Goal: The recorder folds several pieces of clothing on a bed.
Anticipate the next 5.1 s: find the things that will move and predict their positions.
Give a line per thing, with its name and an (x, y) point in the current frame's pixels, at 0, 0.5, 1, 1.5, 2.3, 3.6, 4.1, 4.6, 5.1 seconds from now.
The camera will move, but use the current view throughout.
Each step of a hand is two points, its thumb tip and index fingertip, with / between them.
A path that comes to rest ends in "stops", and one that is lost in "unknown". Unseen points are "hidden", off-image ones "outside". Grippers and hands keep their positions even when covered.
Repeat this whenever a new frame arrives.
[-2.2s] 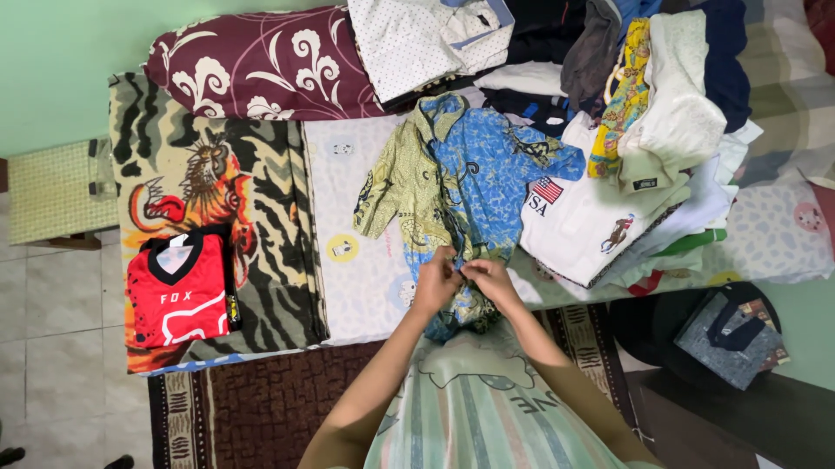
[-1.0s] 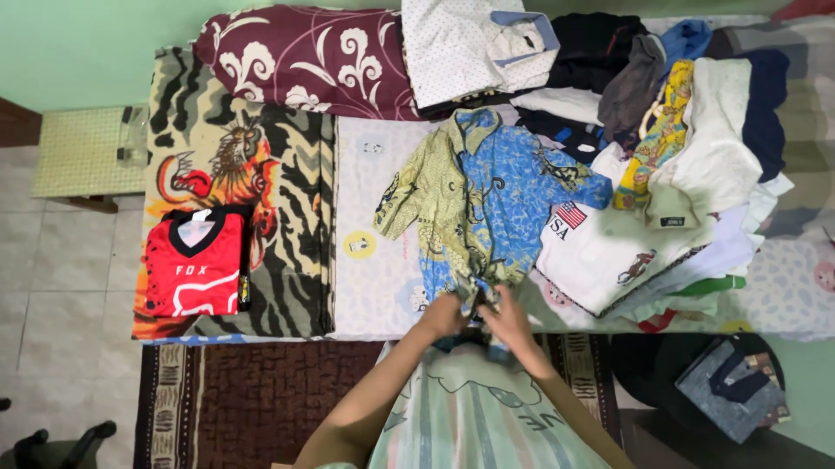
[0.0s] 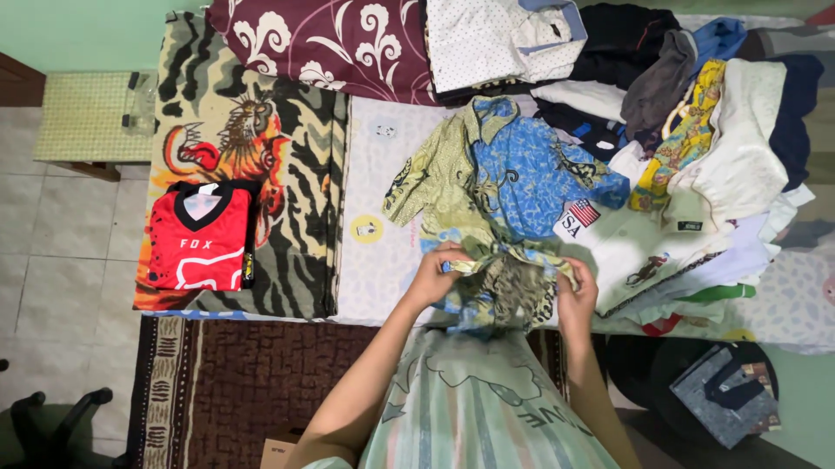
blue and yellow-green batik shirt: (498, 208) (494, 211) (492, 244) (486, 266) (485, 273) (533, 95) (574, 167) (478, 207) (464, 220)
left hand: (463, 276)/(472, 262) (465, 271)/(461, 270) (472, 323)/(463, 326) (431, 215)/(423, 205) (430, 229)/(430, 230) (370, 149)/(371, 126) (410, 92)/(419, 83) (318, 264)/(346, 258) (395, 305)/(387, 312)
right hand: (555, 276)/(559, 258) (544, 282)/(545, 263) (524, 340)/(525, 329) (532, 217)/(544, 194) (500, 217)/(522, 184) (624, 234)/(631, 210) (772, 283)/(758, 269) (412, 356)/(401, 322) (559, 253)/(577, 249)

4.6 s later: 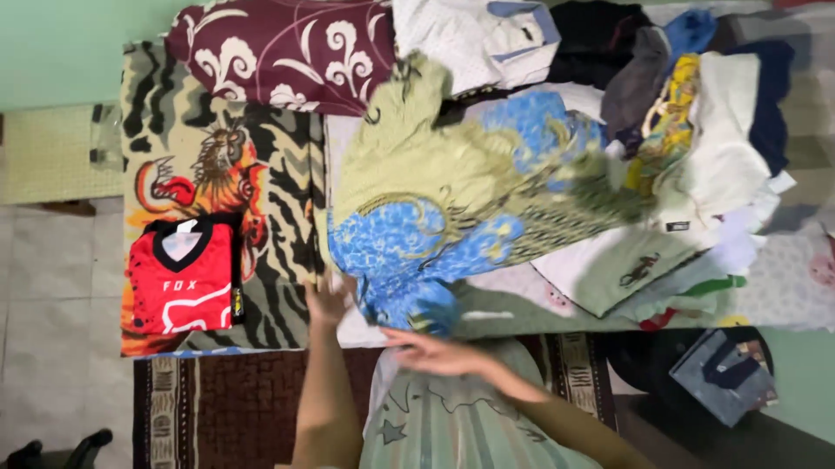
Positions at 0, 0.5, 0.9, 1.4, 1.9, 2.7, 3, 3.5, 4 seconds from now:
blue and yellow-green batik shirt: (459, 202) (448, 213) (464, 228) (458, 240) (468, 252) (469, 241) stops
left hand: (304, 273)/(332, 263) (387, 304)/(380, 312) (339, 323)/(339, 324) (337, 340)/(343, 342) (345, 353)/(346, 350) (347, 334)/(349, 332) (346, 334)/(346, 331) (345, 332)/(347, 330) (343, 327)/(348, 328)
right hand: (408, 358)/(393, 325) (544, 236)/(561, 231) (579, 275)/(587, 276) (580, 307)/(581, 297) (603, 300)/(604, 295) (566, 275)/(569, 279) (588, 284)/(594, 286) (584, 293)/(592, 288) (578, 287)/(588, 286)

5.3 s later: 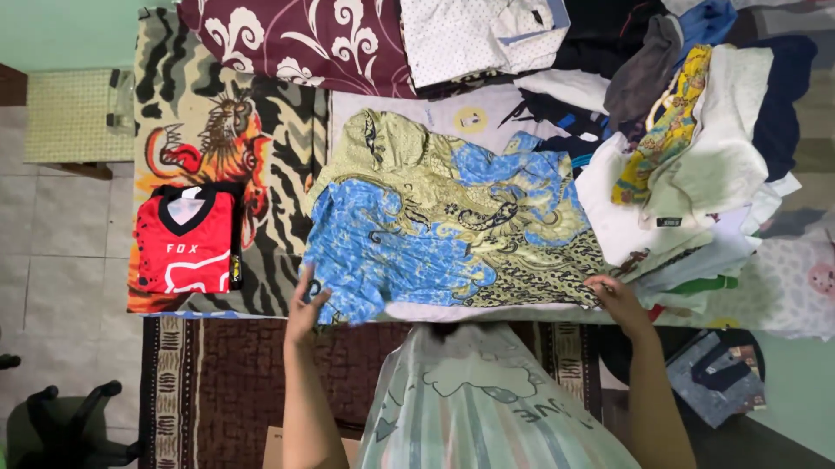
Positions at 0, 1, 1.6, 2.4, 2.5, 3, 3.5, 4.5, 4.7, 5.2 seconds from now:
blue and yellow-green batik shirt: (450, 224) (453, 224) (480, 207) (457, 247) (456, 248) (452, 254) (452, 263) (447, 247) (445, 247) (457, 258)
left hand: (333, 293)/(318, 268) (323, 229)/(321, 218) (317, 202)/(318, 214) (305, 274)/(305, 269) (305, 288)/(310, 280) (317, 299)/(318, 295) (442, 317)/(451, 298) (330, 238)/(336, 232) (331, 248)/(336, 245) (337, 271)/(347, 254)
right hand: (591, 285)/(585, 281) (594, 245)/(593, 244) (665, 202)/(660, 205) (590, 281)/(597, 284) (587, 291)/(592, 290) (579, 295)/(585, 299) (488, 314)/(483, 290) (392, 246)/(391, 240) (403, 289)/(390, 284) (403, 270)/(409, 258)

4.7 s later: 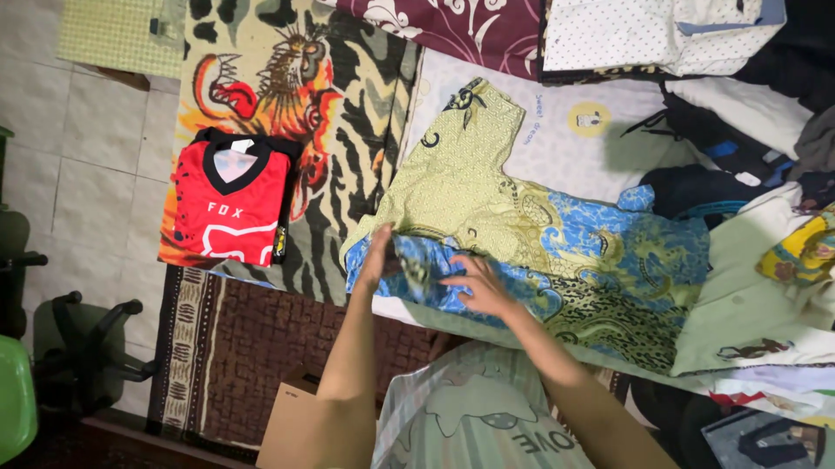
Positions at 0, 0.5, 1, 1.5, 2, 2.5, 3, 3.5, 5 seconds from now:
blue and yellow-green batik shirt: (519, 258) (524, 266) (526, 259) (527, 250) (530, 248) (515, 259) (525, 266) (533, 267) (512, 277)
left hand: (389, 229)/(392, 222) (386, 248)/(400, 233) (404, 253)/(401, 239) (368, 229)/(371, 217) (382, 227)/(386, 214) (421, 185)/(411, 157) (445, 159)/(442, 159) (413, 153)/(415, 136) (385, 311)/(403, 287)
right hand: (460, 292)/(447, 284) (458, 263)/(467, 250) (446, 283)/(463, 256) (459, 275)/(469, 238) (509, 246)/(519, 222) (660, 251)/(669, 219) (640, 266)/(638, 226) (655, 257)/(653, 242) (521, 296)/(522, 266)

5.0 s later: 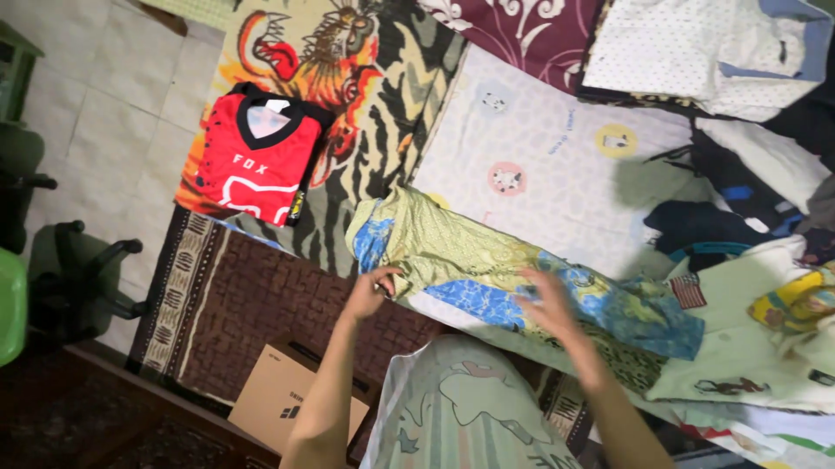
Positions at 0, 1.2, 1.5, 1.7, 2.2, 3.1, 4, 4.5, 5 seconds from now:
blue and yellow-green batik shirt: (509, 280) (499, 291) (516, 287) (511, 291) (528, 279) (488, 277) (490, 285) (480, 291) (490, 285)
left hand: (379, 293)/(401, 272) (437, 266)/(440, 244) (490, 240)/(509, 219) (499, 240)/(509, 236) (497, 229)/(501, 217) (521, 294)/(527, 266) (391, 288)/(393, 288) (380, 257)/(382, 243) (438, 276)/(439, 254)
right hand: (516, 299)/(522, 270) (611, 309)/(620, 290) (633, 308)/(631, 280) (612, 320)/(615, 302) (695, 308)/(706, 301) (601, 295)/(624, 275) (433, 305)/(430, 294) (436, 267)/(450, 254) (600, 329)/(626, 315)

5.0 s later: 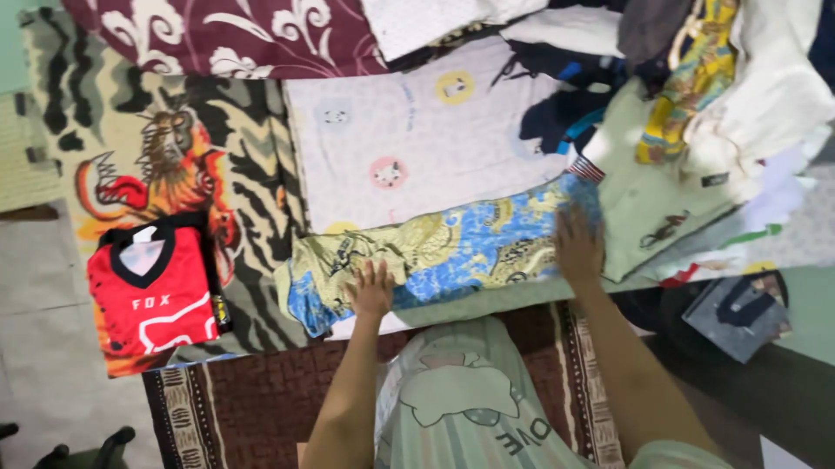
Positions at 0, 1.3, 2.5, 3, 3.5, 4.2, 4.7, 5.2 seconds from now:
blue and yellow-green batik shirt: (444, 258) (406, 260) (408, 265) (405, 258) (403, 267) (407, 263) (403, 272) (399, 274)
left hand: (395, 279)/(385, 259) (442, 270)/(425, 253) (471, 291)/(466, 281) (464, 295)/(472, 287) (449, 263)/(429, 259) (473, 278)/(470, 264) (447, 277)/(448, 267) (447, 244)/(454, 215)
right hand: (552, 237)/(563, 211) (504, 248)/(503, 229) (490, 244)/(489, 239) (478, 269)/(469, 264) (485, 227)/(481, 212) (509, 270)/(505, 257) (493, 265)/(496, 260) (481, 234)/(485, 214)

